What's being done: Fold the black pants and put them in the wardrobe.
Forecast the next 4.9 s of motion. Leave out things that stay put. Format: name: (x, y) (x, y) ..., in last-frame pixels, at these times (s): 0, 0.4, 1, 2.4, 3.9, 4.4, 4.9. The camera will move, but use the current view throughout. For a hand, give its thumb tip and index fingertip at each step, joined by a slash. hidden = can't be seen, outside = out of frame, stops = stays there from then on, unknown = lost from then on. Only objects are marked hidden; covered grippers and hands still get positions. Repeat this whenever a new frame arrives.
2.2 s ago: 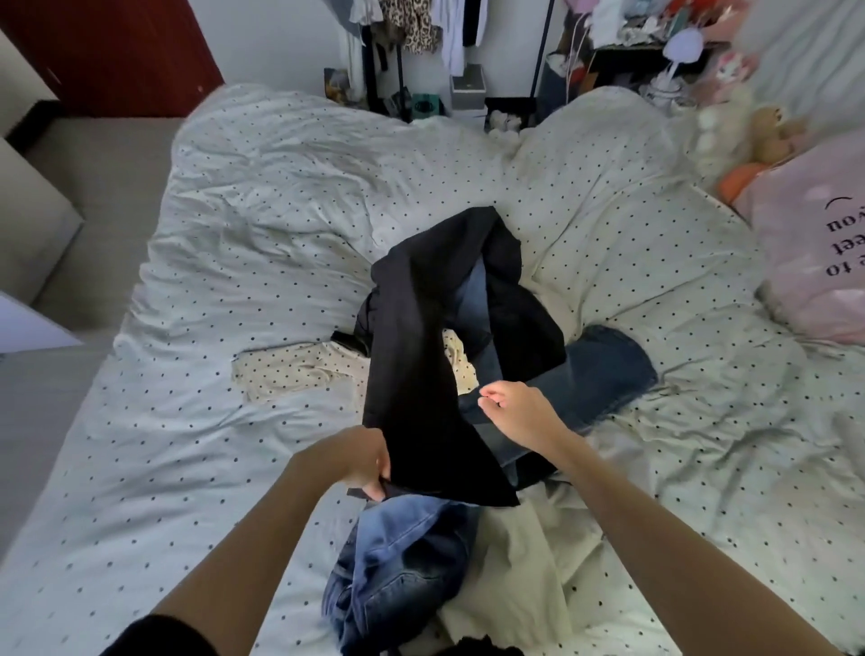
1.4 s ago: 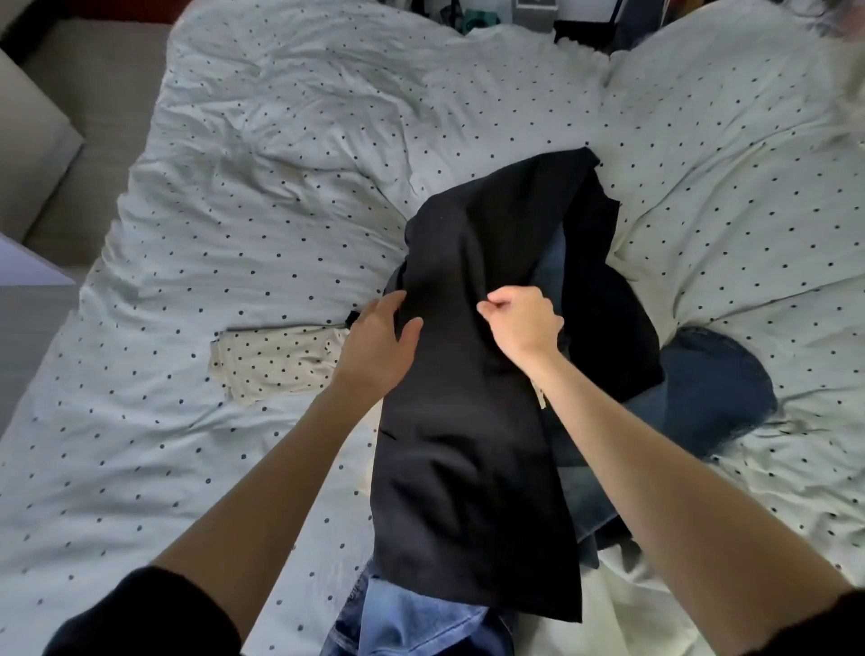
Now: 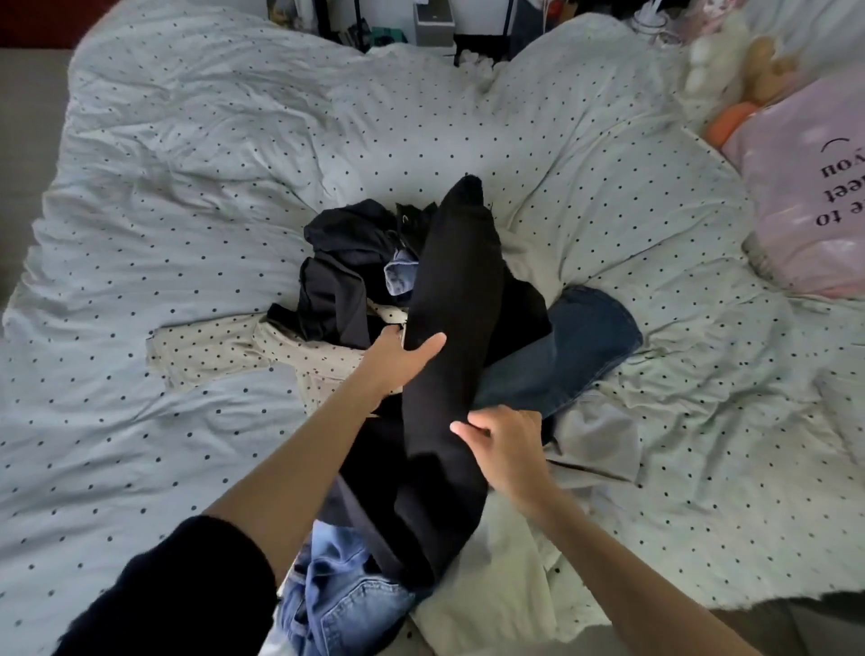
black pants: (443, 379) (458, 381) (481, 398) (535, 389) outside outside outside
left hand: (444, 338)/(408, 334) (445, 422)/(461, 418) (485, 377)/(487, 346) (573, 455)/(572, 441) outside outside outside
right hand: (453, 422)/(492, 441) (537, 360)/(536, 386) (518, 392)/(527, 399) (717, 406)/(717, 409) outside outside outside

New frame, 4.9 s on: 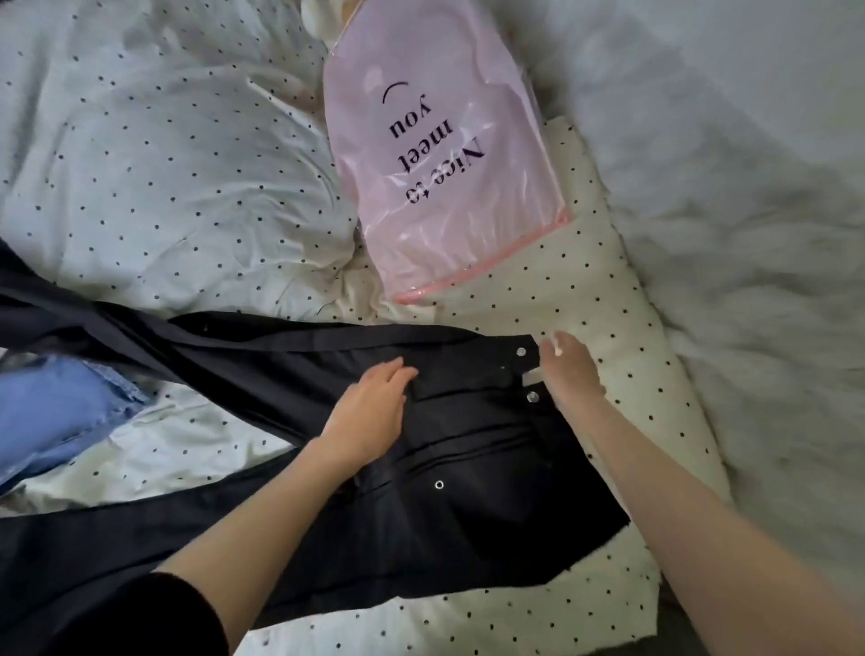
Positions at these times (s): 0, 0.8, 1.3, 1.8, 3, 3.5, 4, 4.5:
black pants: (365, 473) (414, 431) (418, 412) (350, 439) (350, 439) (377, 361) (366, 440) (285, 493)
left hand: (401, 390)/(414, 360) (425, 358)/(441, 340) (438, 312)/(441, 282) (472, 408)/(456, 368) (196, 485)/(200, 439) (23, 401)/(40, 361) (90, 401)/(106, 390) outside
right hand: (548, 337)/(544, 339) (521, 315)/(518, 343) (515, 255)/(516, 256) (545, 357)/(564, 348) (275, 408)/(283, 364) (196, 331)/(205, 320) (196, 421)/(184, 410) (192, 436)/(198, 434)

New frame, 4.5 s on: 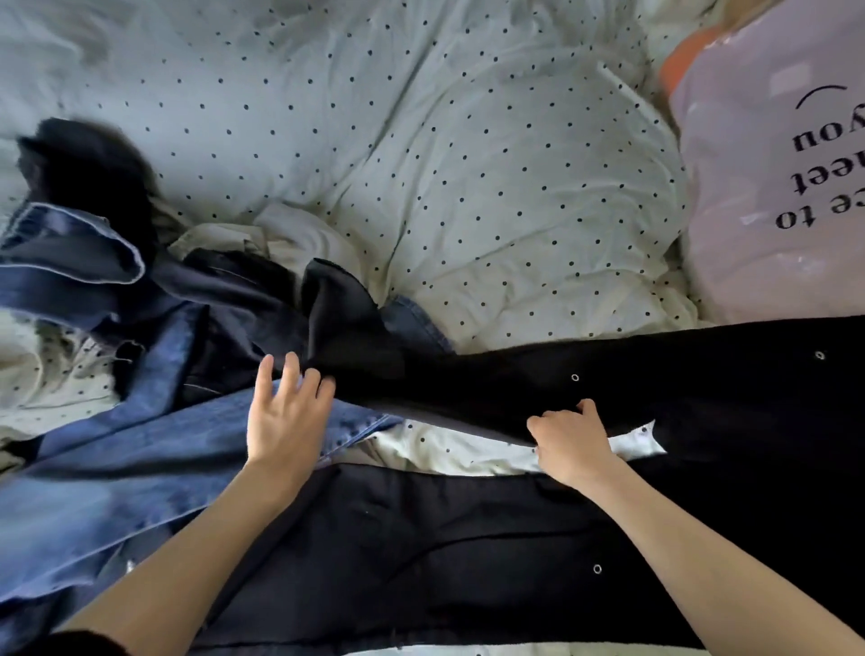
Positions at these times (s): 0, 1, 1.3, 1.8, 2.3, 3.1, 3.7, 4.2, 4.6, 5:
black pants: (554, 500) (509, 401) (522, 405) (532, 489) (521, 467) (553, 450) (553, 450) (597, 414) (569, 399) (568, 393)
left hand: (307, 407)/(316, 381) (196, 292)/(187, 298) (230, 356)/(206, 325) (294, 519)/(275, 482) (200, 440)/(161, 391) (394, 600)/(390, 540) (570, 607)/(604, 540) (577, 577)/(579, 545) (565, 397)/(563, 376) (545, 325)/(540, 318)
right hand: (537, 435)/(536, 433) (380, 276)/(382, 274) (372, 341)/(374, 308) (372, 486)/(383, 468) (356, 424)/(360, 388) (488, 589)/(475, 531) outside/(813, 596) outside outside outside

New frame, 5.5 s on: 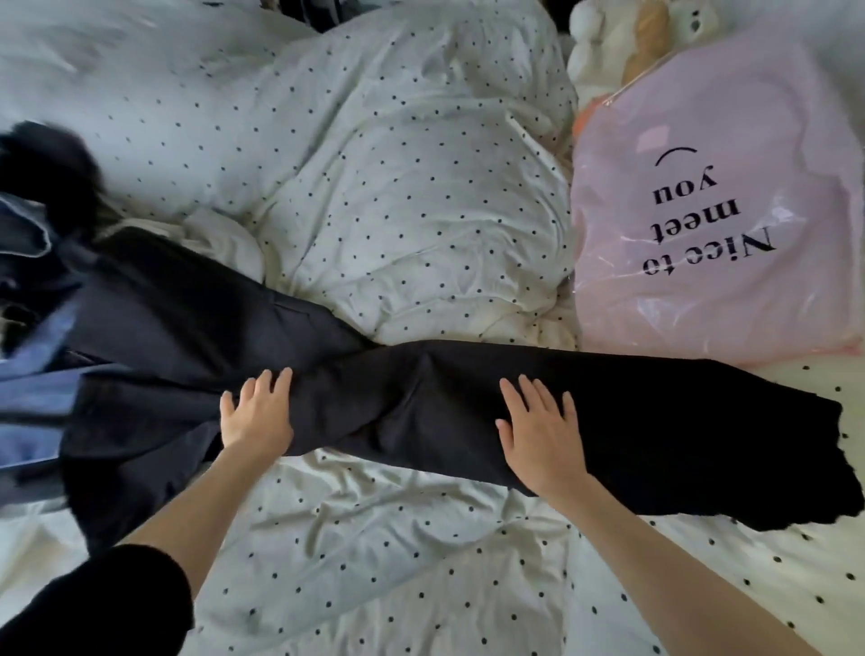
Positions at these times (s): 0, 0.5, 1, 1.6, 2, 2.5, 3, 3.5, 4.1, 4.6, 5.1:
black pants: (453, 413) (430, 407) (402, 411) (390, 401) (383, 398) (464, 420) (466, 415) (472, 418) (523, 430) (523, 425) (570, 431)
left hand: (285, 411)/(282, 360) (164, 424)/(181, 411) (156, 237)/(181, 220) (137, 294)/(112, 281) (76, 262)/(64, 262) (275, 353)/(293, 316) (234, 346)/(229, 338) (218, 316)/(222, 314) (306, 400)/(299, 390) (299, 388)/(300, 367) (471, 408)/(464, 381)
right hand: (499, 414)/(505, 373) (278, 403)/(280, 381) (304, 293)/(319, 282) (195, 373)/(223, 334) (132, 336)/(169, 296) (326, 328)/(334, 333) (268, 381)/(288, 359) (270, 363)/(268, 348) (375, 413)/(397, 393) (386, 427)/(398, 414) (542, 421)/(544, 400)

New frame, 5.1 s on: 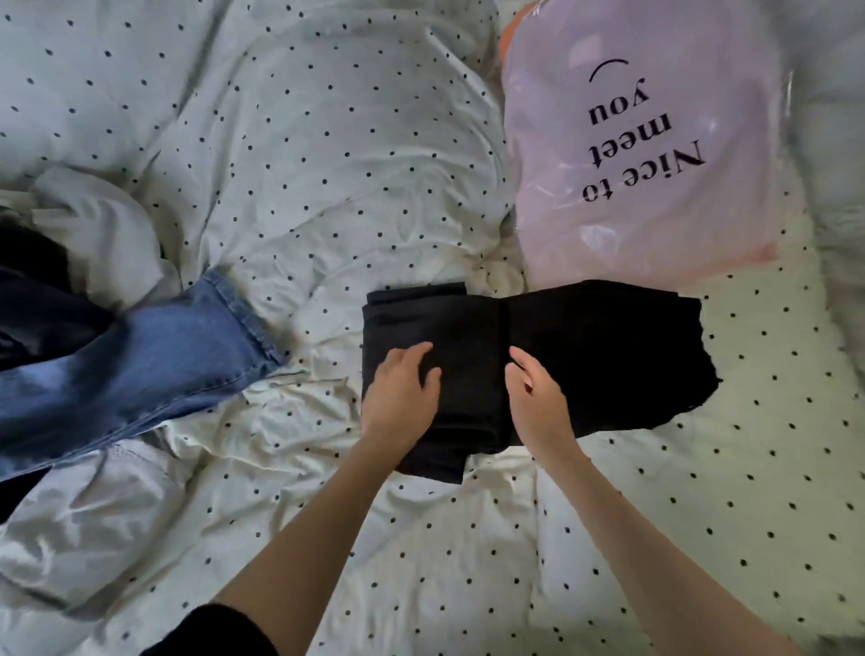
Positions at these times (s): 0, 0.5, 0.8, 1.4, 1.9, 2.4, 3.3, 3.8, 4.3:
black pants: (527, 368) (528, 369) (436, 367) (519, 384) (502, 382) (440, 419) (459, 405) (448, 425) (357, 615)
left hand: (437, 363)/(425, 335) (400, 379)/(380, 372) (324, 337)/(282, 322) (459, 381)/(465, 336) (455, 395)/(432, 385) (427, 454)/(421, 469) (386, 439)/(417, 408) (365, 472)/(397, 435) outside/(329, 655)
right hand: (511, 363)/(508, 342) (444, 394)/(447, 360) (381, 387)/(371, 357) (555, 377)/(553, 348) (502, 422)/(510, 371) (460, 402)/(417, 380) (443, 510)/(454, 439) (470, 510)/(455, 464) outside/(369, 645)

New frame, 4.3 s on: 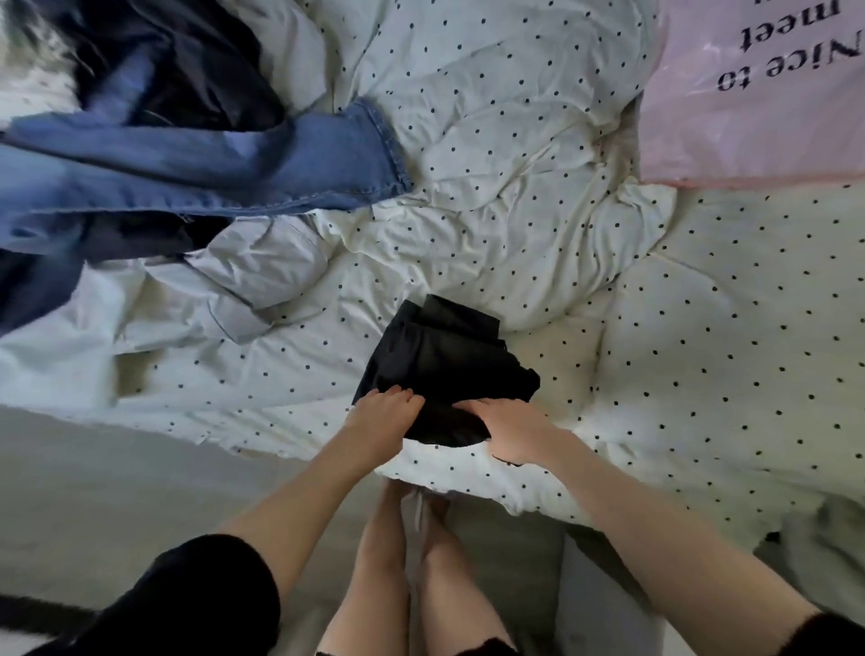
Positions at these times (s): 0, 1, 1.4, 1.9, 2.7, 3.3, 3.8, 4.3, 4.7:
black pants: (446, 372) (464, 311) (458, 302) (385, 251) hidden hidden hidden hidden hidden
left hand: (393, 416)/(420, 393) (430, 329)/(443, 288) (420, 332)/(437, 283) (333, 289)/(350, 242) unknown
right hand: (487, 425)/(448, 398) (459, 373)/(477, 305) (480, 334)/(474, 293) (431, 271)/(408, 247) unknown

